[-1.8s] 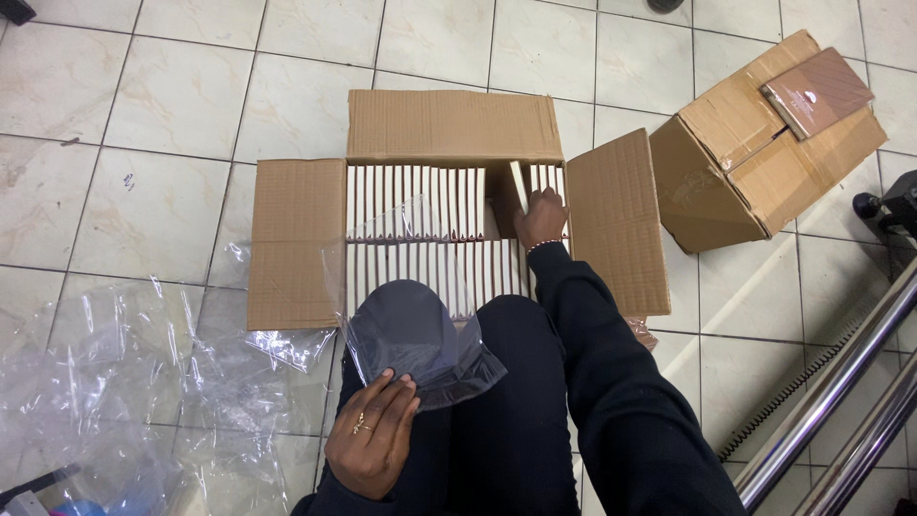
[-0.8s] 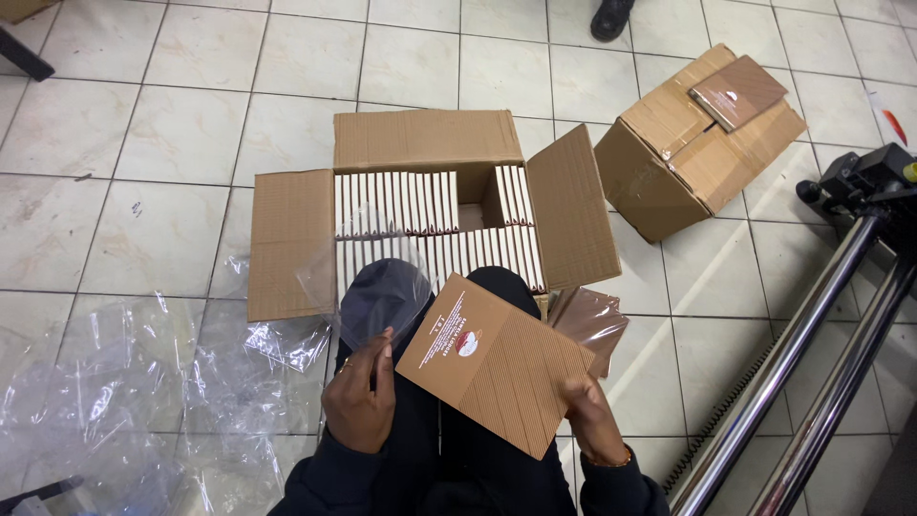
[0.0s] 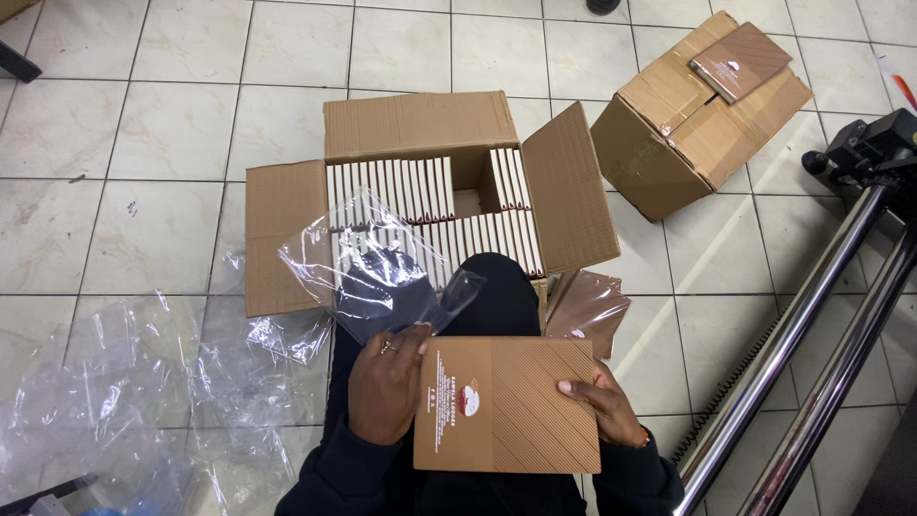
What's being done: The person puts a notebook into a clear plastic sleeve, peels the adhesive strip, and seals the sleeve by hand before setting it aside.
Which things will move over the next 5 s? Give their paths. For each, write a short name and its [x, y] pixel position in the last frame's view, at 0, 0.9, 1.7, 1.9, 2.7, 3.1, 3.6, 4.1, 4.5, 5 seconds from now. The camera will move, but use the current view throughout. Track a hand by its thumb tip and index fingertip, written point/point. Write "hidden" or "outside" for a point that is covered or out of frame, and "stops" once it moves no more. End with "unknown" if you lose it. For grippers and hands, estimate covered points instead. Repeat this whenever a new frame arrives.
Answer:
brown notebook with white logo: [506, 404] [497, 364] [495, 357] [494, 354] [472, 348] [463, 343] [472, 367] [524, 393] [516, 411] [520, 403]
clear plastic sleeve: [375, 269] [372, 276] [383, 272] [382, 269] [406, 257] [432, 244] [408, 249] [393, 272] [417, 269] [416, 277]
left hand: [419, 347]/[429, 323] [424, 375]/[408, 363] [417, 347]/[413, 334] [417, 340]/[408, 331] [399, 301]/[402, 287] [416, 246]/[428, 232] [396, 299]/[414, 277] [426, 348]/[432, 320] [441, 330]/[444, 325] [436, 337]/[442, 329]
right hand: [562, 381]/[553, 356] [562, 367]/[562, 347] [527, 397]/[533, 382] [531, 390]/[542, 357] [495, 392]/[508, 367] [494, 384]/[514, 357] [510, 405]/[512, 366] [587, 410]/[589, 395] [578, 421]/[577, 389] [584, 418]/[588, 386]

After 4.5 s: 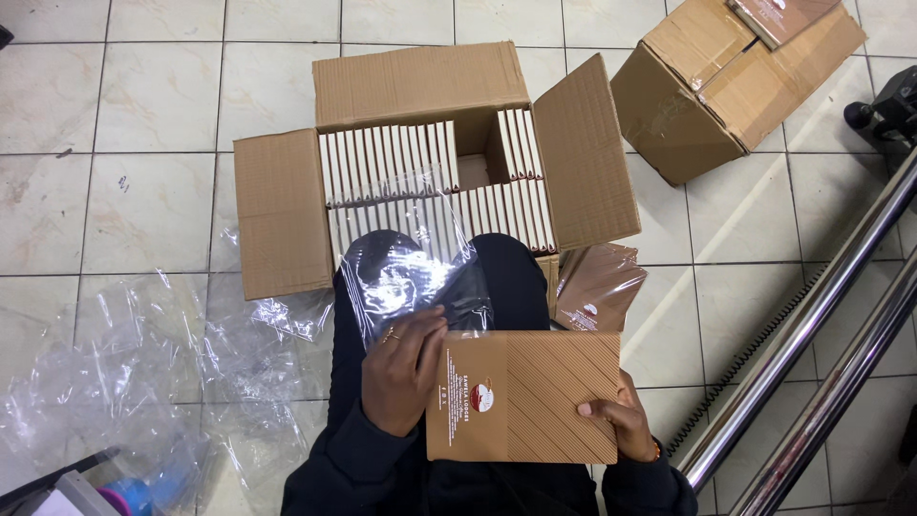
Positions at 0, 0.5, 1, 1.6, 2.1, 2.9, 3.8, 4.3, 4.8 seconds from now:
brown notebook with white logo: [523, 397] [528, 387] [521, 355] [509, 338] [486, 331] [464, 331] [451, 323] [451, 308] [443, 312]
clear plastic sleeve: [413, 261] [411, 270] [399, 259] [413, 251] [406, 246] [414, 254] [421, 256] [443, 288] [438, 298]
left hand: [441, 327]/[444, 322] [435, 336]/[441, 327] [438, 343]/[439, 328] [441, 359]/[440, 356] [437, 346]/[442, 326] [462, 347]/[470, 338] [464, 341]/[470, 328] [500, 385]/[503, 373] [487, 382]/[495, 371]
right hand: [588, 407]/[588, 373] [593, 404]/[598, 369] [571, 386]/[581, 345] [558, 379]/[571, 341] [526, 397]/[534, 358] [503, 410]/[507, 390] [475, 403]/[519, 427] [488, 397]/[518, 407] [490, 396]/[479, 351]

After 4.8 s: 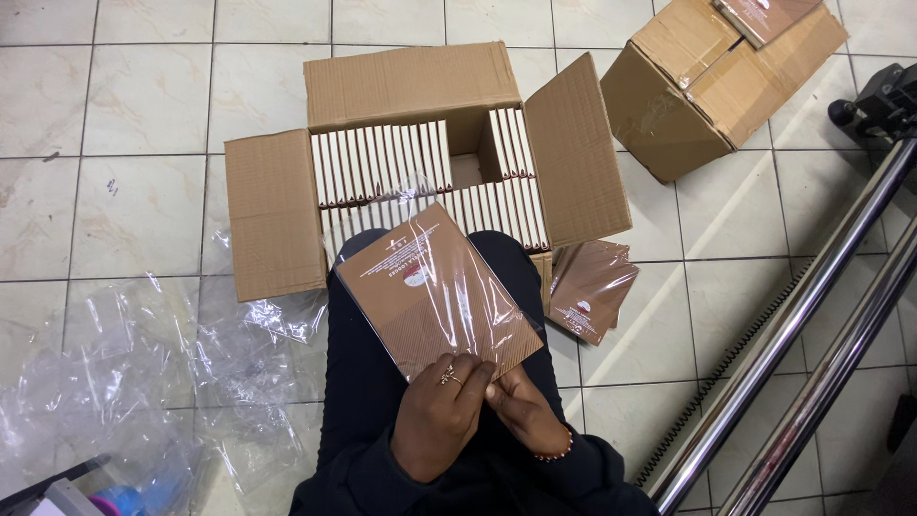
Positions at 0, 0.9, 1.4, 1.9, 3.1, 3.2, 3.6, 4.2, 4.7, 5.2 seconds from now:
brown notebook with white logo: [438, 305] [426, 298] [430, 296] [456, 294] [424, 316] [414, 316] [404, 314] [411, 299] [426, 313] [422, 312]
clear plastic sleeve: [433, 291] [418, 283] [428, 289] [456, 297] [424, 319] [414, 318] [404, 317] [413, 305] [426, 316] [422, 315]
left hand: [483, 372]/[491, 362] [480, 360]/[492, 337] [502, 372]/[502, 352] [507, 400]/[513, 380] [475, 430]/[478, 417] [464, 446]/[460, 408] [432, 404]/[430, 383] [442, 380]/[454, 377] [460, 399]/[468, 384] [467, 423]/[472, 424]
right hand: [486, 387]/[475, 344] [473, 379]/[481, 336] [475, 379]/[484, 344] [510, 373]/[506, 365] [487, 406]/[469, 395] [472, 400]/[453, 393] [464, 378]/[459, 367] [501, 361]/[498, 364] [487, 383]/[490, 365] [435, 420]/[428, 396]

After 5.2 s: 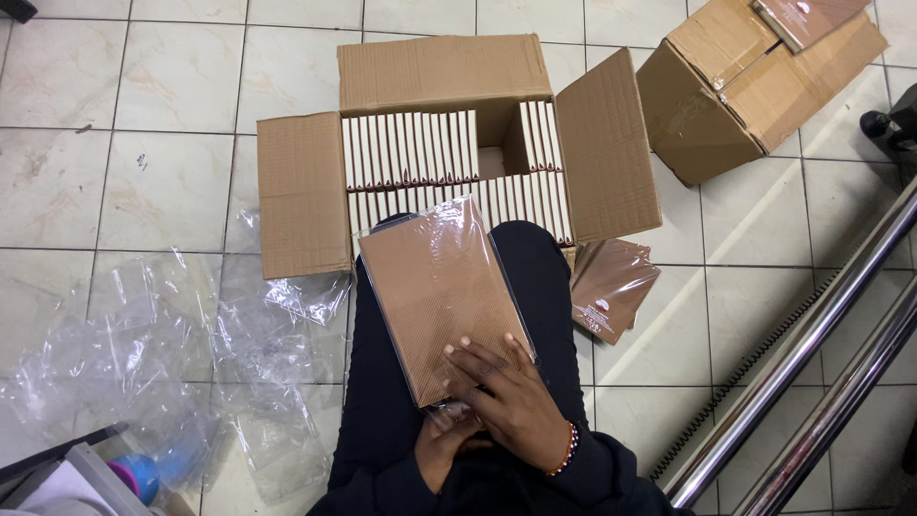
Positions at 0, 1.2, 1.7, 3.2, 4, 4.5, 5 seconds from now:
left hand: [483, 416]/[488, 417] [408, 426]/[388, 429] [399, 414]/[412, 407] [394, 372]/[396, 382] [375, 380]/[371, 377] [430, 377]/[442, 354] [430, 378]/[437, 357]
right hand: [458, 409]/[451, 385] [516, 429]/[495, 379] [528, 401]/[517, 410] [520, 351]/[529, 370] [515, 343]/[529, 366] [541, 352]/[544, 365] [492, 390]/[497, 332]

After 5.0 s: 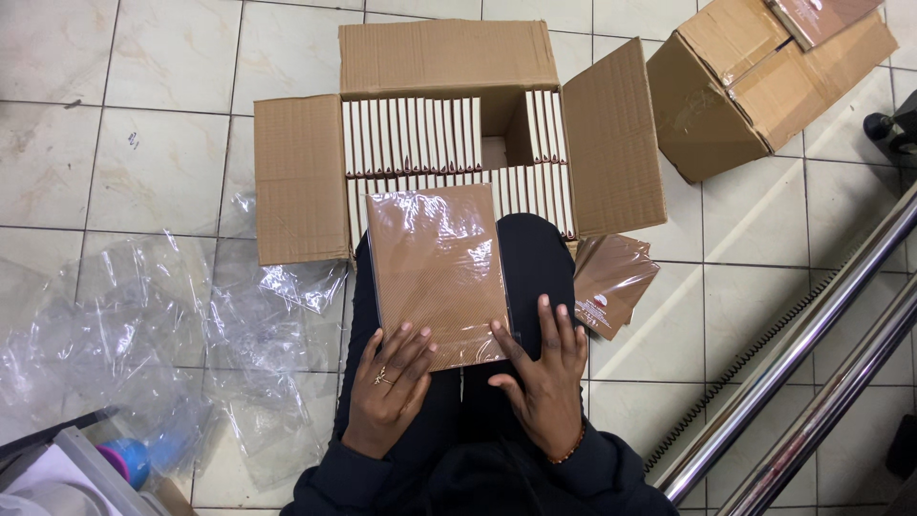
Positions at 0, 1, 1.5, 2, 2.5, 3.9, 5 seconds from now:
brown notebook with white logo: [437, 278] [484, 359] [522, 320] [496, 295] [491, 284] [494, 270] [620, 284]
clear plastic sleeve: [437, 278] [484, 359] [522, 320] [496, 293] [491, 282] [494, 269] [620, 284]
left hand: [427, 367]/[435, 346] [458, 422]/[471, 410] [453, 343]/[443, 345] [436, 317]/[443, 320] [437, 315]/[437, 315] [461, 322]/[435, 294] unknown
right hand: [489, 380]/[495, 322] [566, 395]/[548, 378] [569, 317]/[584, 277] [535, 304]/[529, 271] [539, 300]/[526, 281] [554, 328]/[570, 296] [612, 305]/[635, 309]

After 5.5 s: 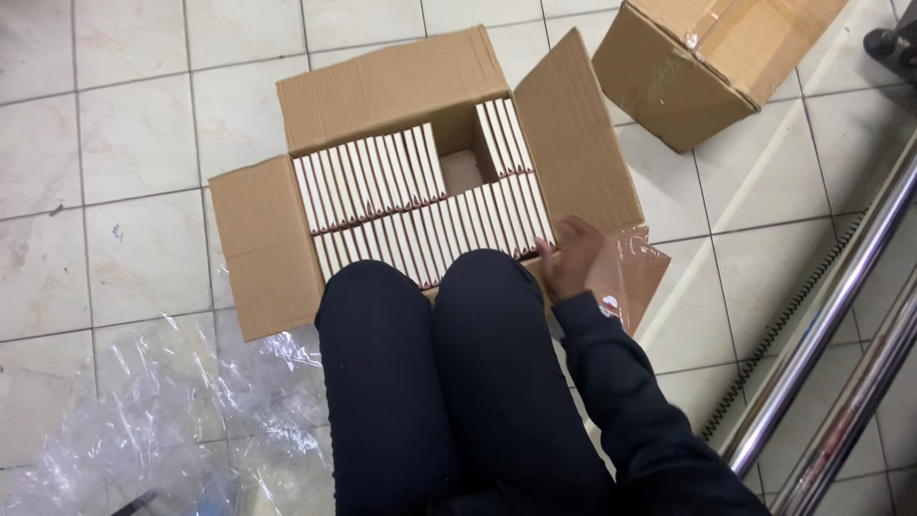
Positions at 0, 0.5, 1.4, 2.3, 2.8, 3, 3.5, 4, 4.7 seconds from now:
brown notebook with white logo: [490, 140] [490, 140] [518, 143] [462, 376] [445, 378] [428, 387] [425, 393] [422, 395] [464, 369]
right hand: [525, 237]/[549, 221] [466, 178]/[485, 146] [553, 167]/[583, 181] [494, 417]/[474, 365] [502, 377]/[477, 367] [505, 383]/[482, 367] [510, 420]/[484, 377] [531, 406]/[506, 369] [527, 395]/[517, 351]

